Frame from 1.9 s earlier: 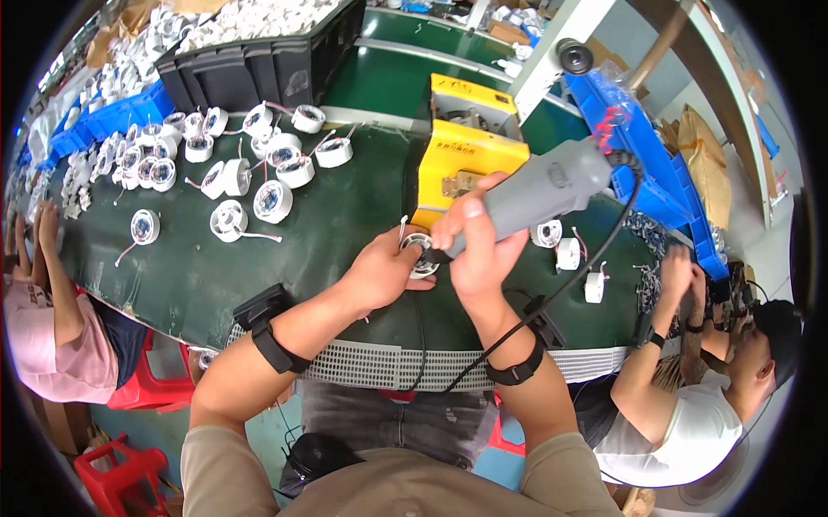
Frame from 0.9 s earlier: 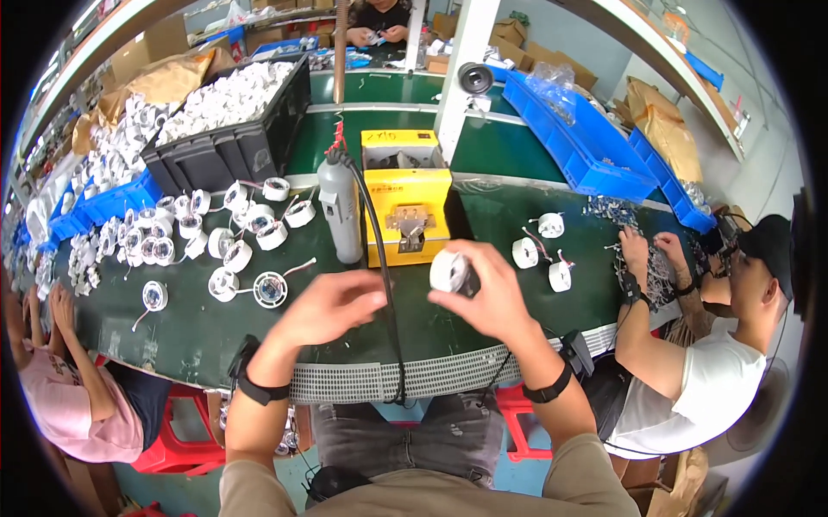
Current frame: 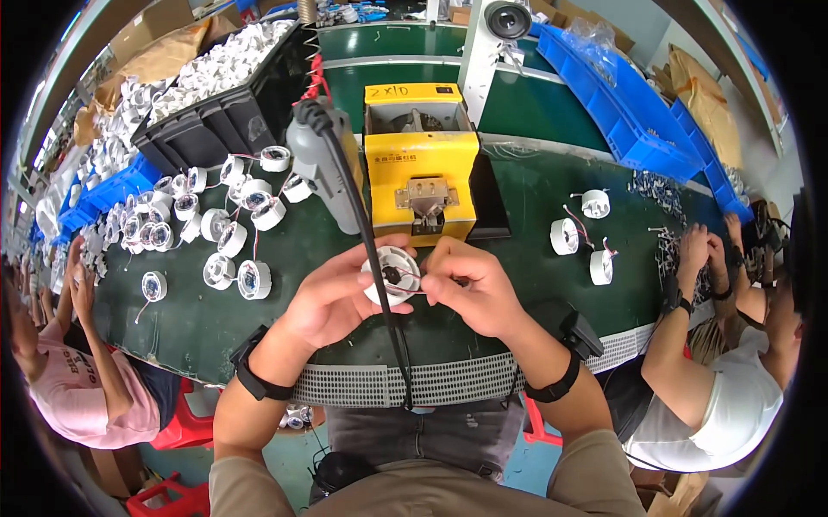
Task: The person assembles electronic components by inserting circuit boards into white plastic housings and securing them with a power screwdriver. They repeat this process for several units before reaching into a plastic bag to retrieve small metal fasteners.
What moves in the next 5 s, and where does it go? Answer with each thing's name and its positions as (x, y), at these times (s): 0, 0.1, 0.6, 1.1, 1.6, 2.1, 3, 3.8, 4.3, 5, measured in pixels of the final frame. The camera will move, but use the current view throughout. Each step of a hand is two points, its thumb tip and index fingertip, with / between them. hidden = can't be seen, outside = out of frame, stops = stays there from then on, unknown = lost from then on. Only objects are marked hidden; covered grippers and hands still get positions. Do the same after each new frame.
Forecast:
gray electric screwdriver: (326, 168) (326, 168) (326, 168) (326, 168) (326, 168) (326, 168) (489, 125) (475, 217) (468, 223) (332, 169)
round white plastic housing with wires: (391, 275) (389, 275) (402, 280) (393, 264) (401, 274) (395, 283) (415, 286) (419, 290) (418, 290) (321, 265)
left hand: (372, 273)/(406, 241) (365, 258)/(404, 240) (377, 256)/(409, 243) (370, 254)/(393, 228) (390, 275)/(411, 229) (404, 273)/(410, 252) (419, 283)/(429, 264) (423, 284)/(436, 272) (423, 283)/(434, 273) (308, 251)/(305, 224)
right hand: (427, 282)/(434, 293) (420, 280)/(432, 296) (420, 269)/(433, 285) (428, 272)/(420, 253) (415, 280)/(421, 250) (367, 217)/(392, 161) (476, 128)/(485, 106) (471, 228)/(475, 181) (457, 233)/(462, 189) (511, 226)/(529, 193)

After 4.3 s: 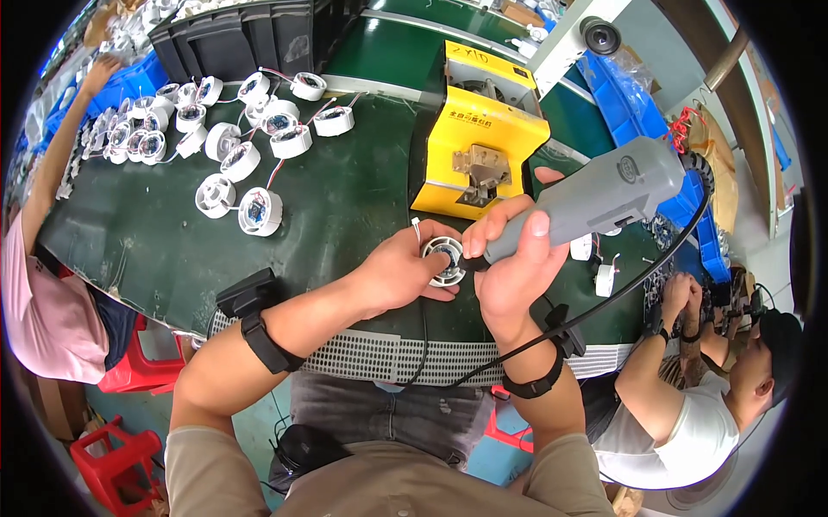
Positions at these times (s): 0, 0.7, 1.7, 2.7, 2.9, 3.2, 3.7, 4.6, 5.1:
gray electric screwdriver: (585, 203) (444, 101) (444, 101) (444, 101) (444, 101) (444, 101) (444, 101) (449, 92) (615, 132)
round white plastic housing with wires: (444, 260) (344, 209) (273, 161) stops
round white plastic housing with wires: (581, 247) hidden (457, 254) (425, 233) (430, 237) (437, 226) (445, 232) (420, 249) (440, 253)
left hand: (449, 254)/(458, 246) (331, 192)/(332, 161) (407, 329)/(427, 299) (405, 188)/(438, 204) (415, 201)/(441, 208) (409, 197)/(436, 190) (432, 228)/(458, 189) (424, 234)/(429, 220) (442, 245)/(454, 234)
right hand: (542, 210)/(536, 169) (554, 219)/(570, 193) (452, 280)/(474, 251) (444, 251)/(451, 247) (441, 250)/(449, 247) (468, 238)/(482, 219) (453, 242)/(455, 222) (385, 143)/(432, 103) (561, 120)/(578, 102)

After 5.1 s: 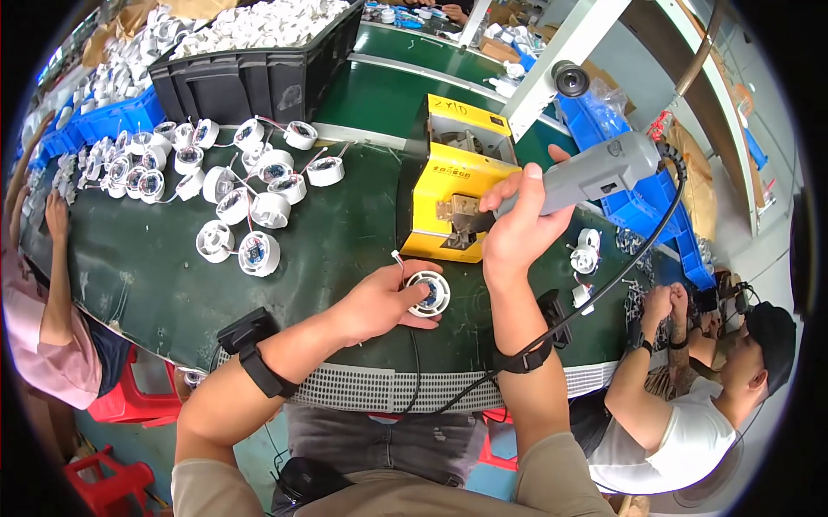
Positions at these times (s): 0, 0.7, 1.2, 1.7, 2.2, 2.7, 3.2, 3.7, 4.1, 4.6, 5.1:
gray electric screwdriver: (580, 178) (586, 169) (566, 159) (557, 232) (545, 233) (416, 159) stops
round white plastic housing with wires: (427, 293) (426, 291) (426, 291) (424, 290) (426, 291) (252, 228) stops
round white plastic housing with wires: (583, 299) (583, 299) (583, 299) (583, 299) (583, 299) (580, 264) (449, 315) (419, 290) (409, 283) (410, 287) (416, 276)
left hand: (428, 285)/(439, 274) (429, 284)/(439, 275) (428, 284)/(437, 274) (425, 281)/(434, 273) (430, 280)/(437, 276) (261, 187)/(223, 152) (444, 320)/(457, 290) (429, 283)/(437, 270) (400, 241)/(430, 263) (406, 254)/(428, 259) (404, 257)/(422, 246)
right hand: (532, 168)/(548, 147) (530, 161)/(541, 144) (517, 160)/(526, 147) (501, 231)/(513, 199) (484, 241)/(494, 212) (565, 267)/(593, 255) (431, 338)/(468, 325) (447, 288)/(439, 280) (460, 282)/(439, 287) (432, 299)/(433, 305) (452, 285)/(461, 273)

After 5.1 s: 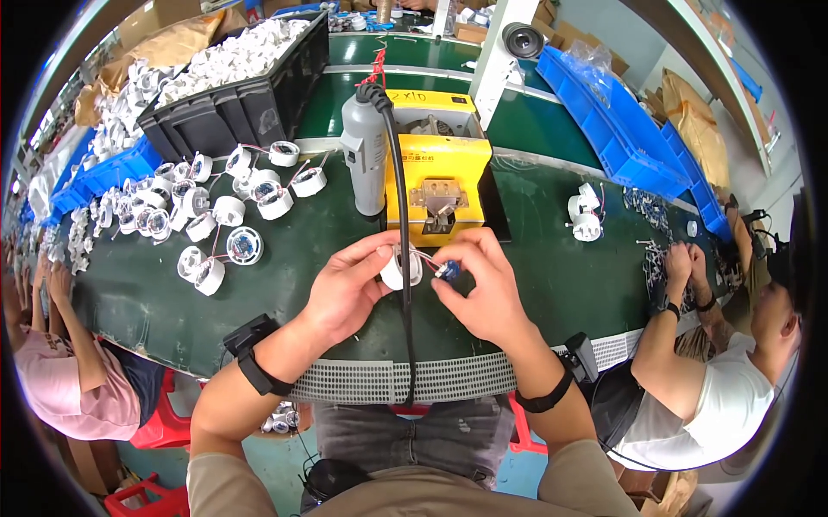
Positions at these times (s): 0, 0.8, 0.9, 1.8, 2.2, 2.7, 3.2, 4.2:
gray electric screwdriver: (365, 151) (365, 151) (365, 151) (525, 132) (525, 130) (518, 123) (522, 128) (516, 189)
round white plastic housing with wires: (401, 266) (413, 279) (414, 279) (410, 284) (425, 272) stops
left hand: (384, 249)/(404, 237) (405, 277)/(428, 237) (405, 277)/(428, 236) (414, 278)/(421, 257) (429, 268)/(442, 246) (430, 265)/(441, 256) stops
right hand: (440, 271)/(445, 257) (422, 280)/(428, 256) (421, 278)/(429, 254) (490, 137)/(494, 103) (492, 126)/(490, 118) (485, 130)/(482, 124) (480, 131)/(478, 124) (481, 195)/(473, 180)

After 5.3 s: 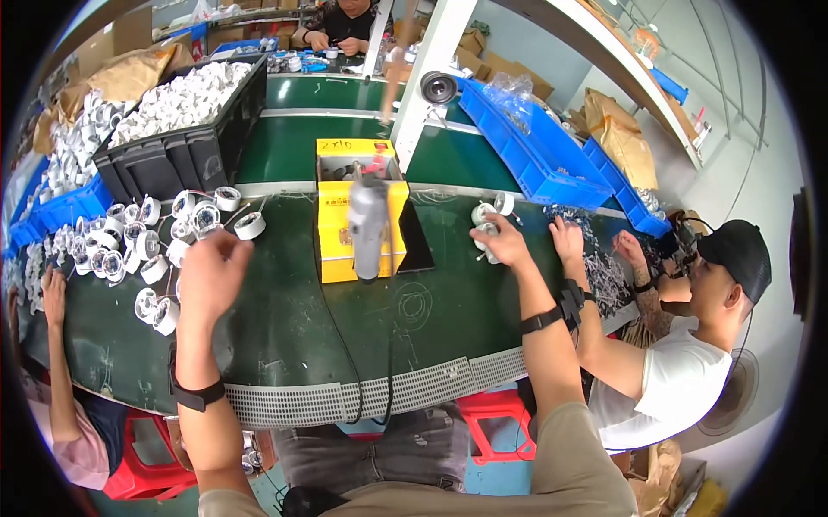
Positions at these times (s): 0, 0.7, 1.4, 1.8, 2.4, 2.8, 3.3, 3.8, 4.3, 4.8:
round white plastic housing with wires: (486, 238) (400, 329) (354, 300) (352, 298) (359, 296) (357, 294) (354, 294) (361, 295) (351, 285) (359, 296)
left hand: (245, 245)/(236, 249) (411, 363)/(411, 291) (355, 313)/(370, 277) (338, 269)/(369, 272) (342, 273)/(367, 267) (345, 276)/(363, 262) (335, 273)/(358, 266) (342, 282)/(356, 268) (332, 282)/(345, 253) (348, 294)/(363, 257)
right hand: (474, 232)/(490, 217) (412, 304)/(415, 300) (382, 286)/(371, 275) (373, 293)/(380, 306) (376, 288)/(384, 295) (371, 289)/(378, 297) (365, 292)/(375, 299) (365, 288)/(367, 295) (375, 301)/(368, 288) (369, 304)/(372, 289)

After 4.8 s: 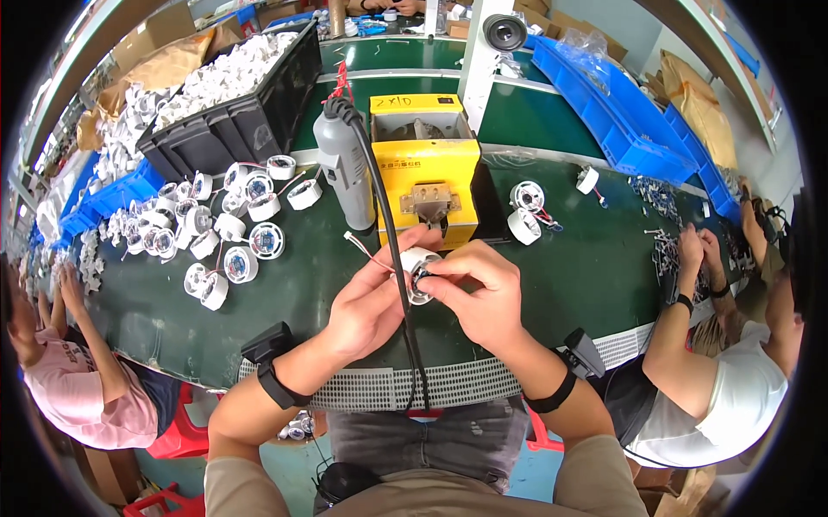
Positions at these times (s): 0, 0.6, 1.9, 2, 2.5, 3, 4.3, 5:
gray electric screwdriver: (344, 168) (344, 168) (515, 125) (510, 126) (517, 172) (498, 189) (393, 182) (393, 182)
round white plastic housing with wires: (418, 275) (412, 278) (425, 277) (424, 276) (423, 275) (423, 275) (276, 225) (276, 225)
round white plastic housing with wires: (524, 226) (524, 226) hidden hidden hidden hidden (461, 287) (429, 281)
left hand: (404, 273)/(424, 229) (416, 275)/(419, 251) (420, 269)/(428, 261) unknown
right hand: (429, 284)/(433, 267) (389, 232)/(413, 183) (470, 132)/(484, 112) (466, 133)/(481, 115) (461, 181)/(473, 154) (434, 208)/(448, 177) (445, 312)/(460, 280) (445, 297)/(451, 296)

